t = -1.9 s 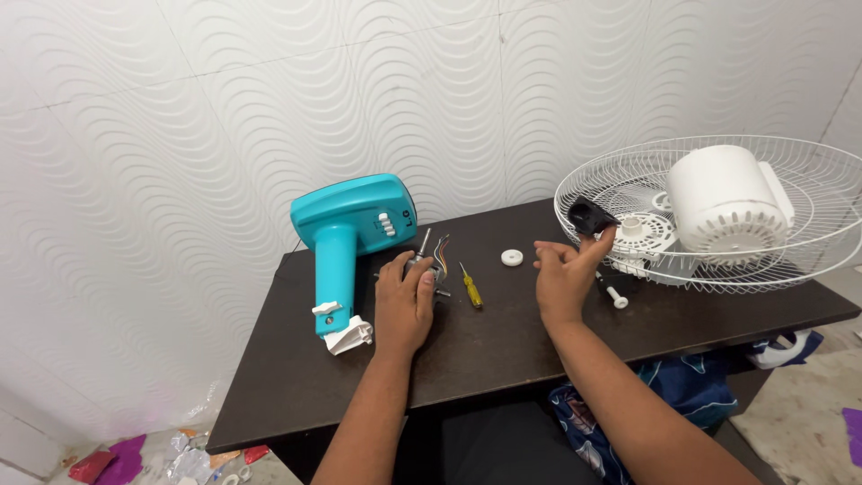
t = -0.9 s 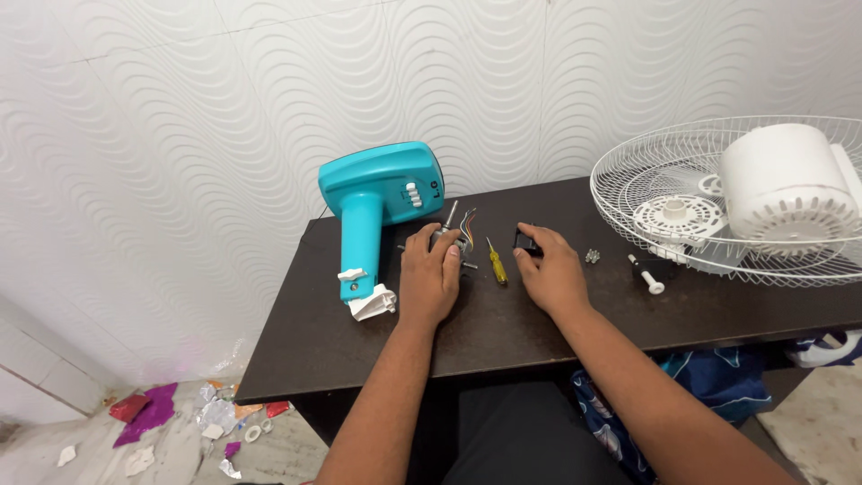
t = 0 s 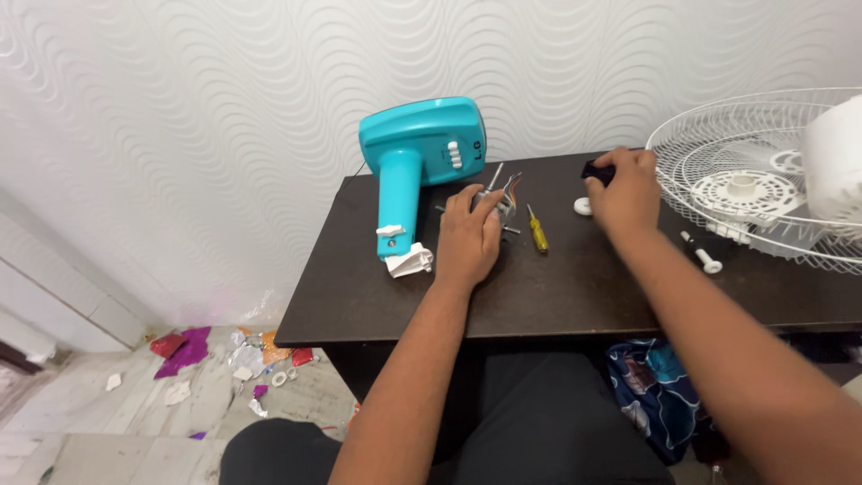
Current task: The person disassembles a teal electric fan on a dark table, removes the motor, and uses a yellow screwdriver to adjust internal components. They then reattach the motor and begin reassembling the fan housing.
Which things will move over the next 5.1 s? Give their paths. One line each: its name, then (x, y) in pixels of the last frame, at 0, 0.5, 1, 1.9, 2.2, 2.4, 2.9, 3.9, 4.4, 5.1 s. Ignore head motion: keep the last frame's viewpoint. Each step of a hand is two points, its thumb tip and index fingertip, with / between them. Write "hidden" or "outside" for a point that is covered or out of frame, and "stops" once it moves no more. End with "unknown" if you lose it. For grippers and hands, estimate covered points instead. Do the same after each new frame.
black plastic cover: (598, 172) (601, 189) (614, 186) stops
grey metal fan motor: (493, 206) (493, 214) (496, 218) (497, 224) (497, 224) (496, 221) (497, 221) (503, 224) (498, 226) (494, 224)
left hand: (493, 217)/(499, 194) (483, 217)/(498, 192) (480, 225)/(497, 191) (475, 225)/(478, 185) (473, 224)/(477, 185) (471, 223)/(474, 185) (471, 219)/(475, 187) (482, 207)/(481, 193) (474, 214)/(475, 193) (465, 213)/(472, 193)
right hand: (589, 186)/(602, 170) (604, 190)/(613, 183) (562, 175)/(566, 178) (515, 231)/(529, 242) (519, 238)/(527, 243) (520, 241)/(528, 247) (512, 255)/(529, 245) (544, 209)/(540, 223) (545, 216)/(553, 207) (549, 216)/(551, 204)

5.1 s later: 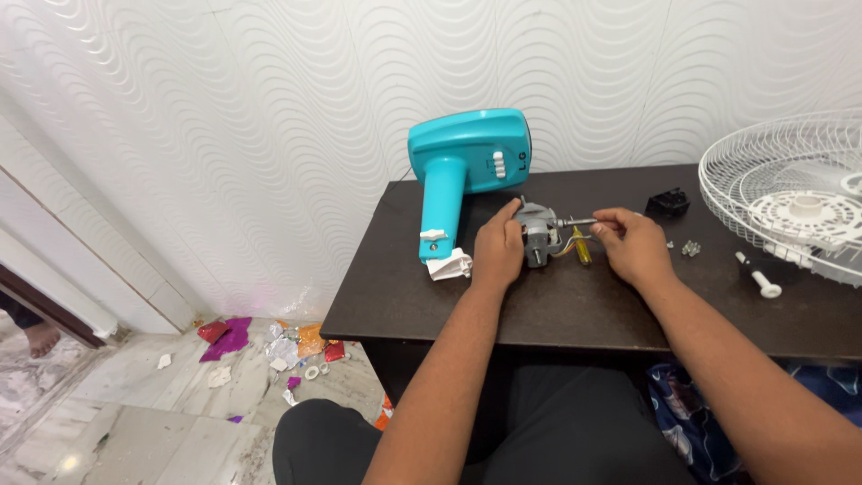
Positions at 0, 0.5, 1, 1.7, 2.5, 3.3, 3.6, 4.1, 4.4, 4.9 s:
left hand: (510, 220)/(517, 201) (516, 217)/(515, 199) (514, 209)/(517, 212) (538, 212)/(511, 213) (528, 211)/(521, 229) (525, 211)/(527, 227) (526, 212)/(523, 215) (524, 210)/(527, 227) (524, 215)/(527, 226) (522, 213)/(520, 210)
right hand: (595, 228)/(597, 215) (593, 221)/(598, 207) (595, 232)/(603, 219) (590, 238)/(597, 219) (604, 215)/(605, 212) (603, 214)/(605, 215) (604, 215)/(607, 215) (607, 214)/(605, 212) (606, 223)/(601, 211) (602, 233)/(605, 223)

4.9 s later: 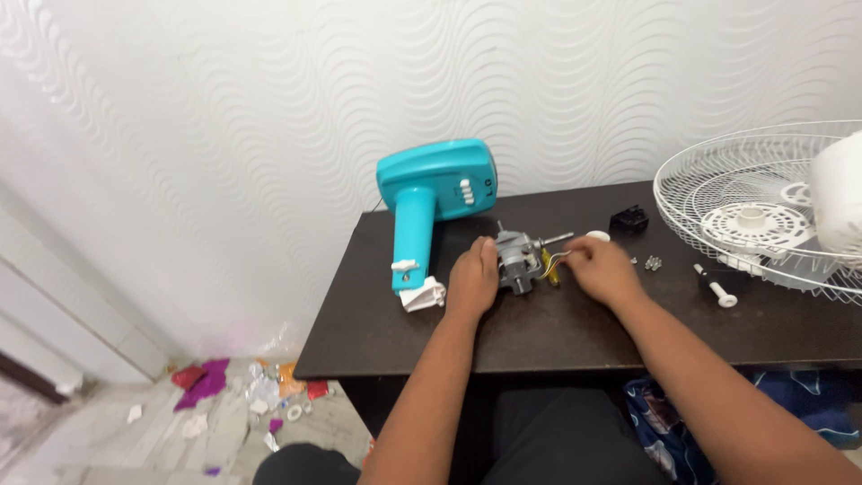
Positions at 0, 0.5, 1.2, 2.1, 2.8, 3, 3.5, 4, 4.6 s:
yellow screwdriver: (550, 265) (550, 265) (550, 265) (556, 276) (566, 233) (569, 237) (571, 243) (568, 248) (563, 256)
left hand: (490, 240)/(490, 236) (488, 242)/(490, 237) (487, 240)/(491, 228) (495, 244)/(490, 231) (508, 251)/(489, 233) (508, 252)/(489, 231) (500, 243)/(483, 225) (495, 250)/(503, 254) (502, 240)/(489, 230)
right hand: (569, 252)/(571, 243) (550, 255)/(559, 250) (564, 246)/(547, 234) (545, 290)/(556, 281) (583, 222)/(586, 233) (582, 221)/(589, 235) (560, 233)/(573, 235) (578, 232)/(574, 235) (573, 237)/(563, 240)

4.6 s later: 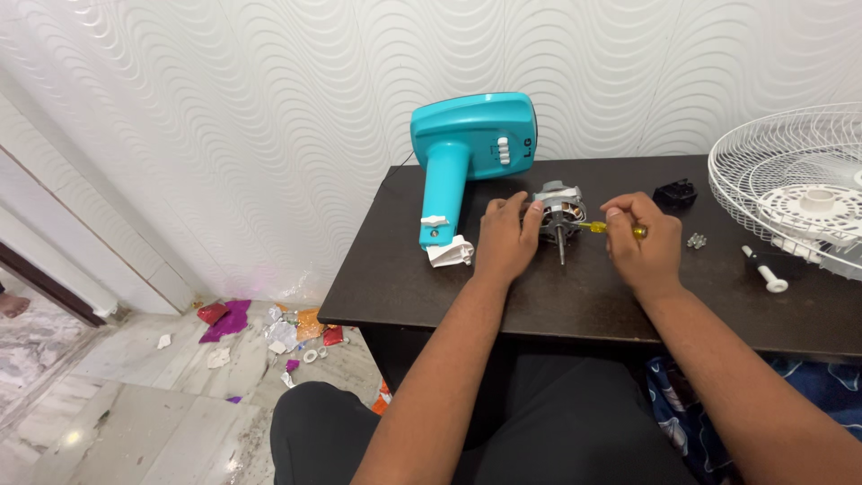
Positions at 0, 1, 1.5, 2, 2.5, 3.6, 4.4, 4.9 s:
grey metal fan motor: (559, 212) (558, 211) (557, 215) (564, 218) (562, 209) (557, 220) (552, 214) (548, 198)
yellow screwdriver: (602, 228) (611, 211) (610, 222) (622, 215) (613, 217) (617, 210) (617, 216) (598, 218)
left hand: (537, 205)/(523, 194) (537, 201)/(522, 185) (531, 198)/(512, 179) (535, 201)/(521, 185) (545, 208)/(527, 186) (525, 198)/(511, 186) (524, 192)/(512, 185) (538, 199)/(521, 185)
right hand: (616, 208)/(604, 210) (618, 199)/(620, 205) (626, 200)/(616, 222) (641, 189)/(635, 216) (628, 191)/(622, 221) (633, 188)/(627, 217) (644, 186)/(627, 216) (617, 193)/(611, 220)

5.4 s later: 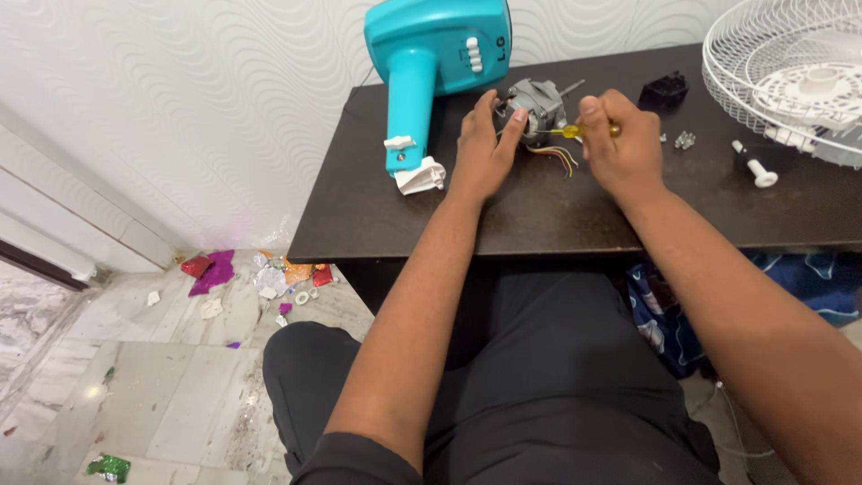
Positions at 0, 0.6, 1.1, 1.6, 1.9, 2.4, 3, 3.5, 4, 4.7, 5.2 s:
grey metal fan motor: (533, 110) (539, 116) (543, 118) (534, 113) (534, 114) (539, 109) (538, 106) (564, 112) (549, 117) stops
yellow screwdriver: (574, 131) (592, 123) (597, 121) (597, 116) (588, 121) (596, 115) (598, 113) (654, 118) (633, 121) (607, 118) (612, 114)
left hand: (522, 113)/(493, 89) (521, 119)/(494, 96) (508, 111)/(490, 98) (498, 108)/(486, 103) (511, 117)/(489, 95) (512, 107)/(492, 89) (509, 118)/(499, 93) (526, 118)/(518, 98) (524, 128)/(514, 101) (517, 123)/(505, 100) (516, 121)/(502, 97)
right hand: (587, 99)/(586, 131) (615, 87)/(604, 119) (623, 88)/(609, 119) (620, 85)/(611, 124) (606, 90)/(597, 126) (611, 87)/(610, 118) (610, 86)/(601, 103) (627, 94)/(617, 115) (632, 92)/(623, 112) (624, 85)/(617, 114) (637, 73)/(621, 100)

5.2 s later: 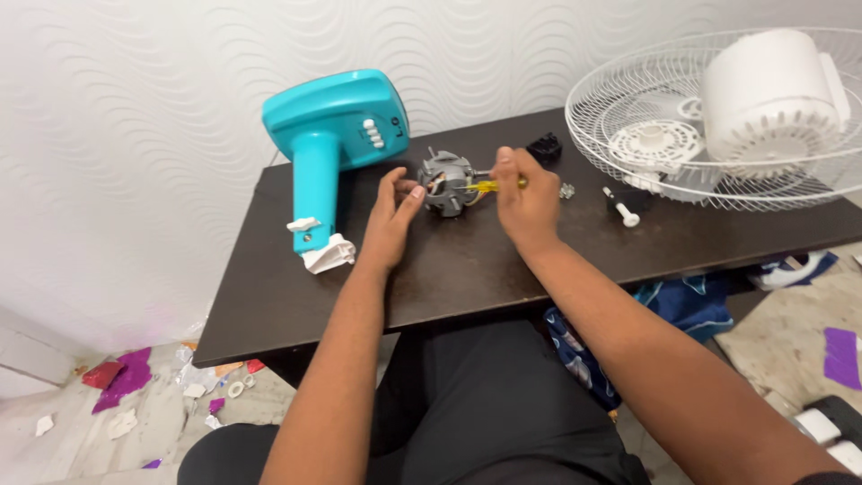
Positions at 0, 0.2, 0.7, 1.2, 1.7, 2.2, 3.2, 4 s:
yellow screwdriver: (489, 186) (495, 178) (487, 183) (464, 200) (445, 222) (450, 218) (425, 226) (425, 226)
white wing knob: (303, 224) (303, 224) (303, 224) (303, 223) (304, 223) (292, 226) (283, 231) (282, 238)
left hand: (417, 193)/(403, 171) (419, 195)/(401, 173) (426, 198)/(405, 174) (326, 198)/(327, 191) (301, 226)/(291, 216) (312, 238)/(284, 215) (297, 241)/(289, 219) (296, 238)/(289, 221)
right hand: (502, 151)/(498, 171) (515, 149)/(504, 173) (504, 154)/(496, 181) (469, 183)/(460, 191) (438, 233)/(433, 216) (438, 227)/(437, 215) (324, 255)/(323, 239) (334, 266)/(316, 219)

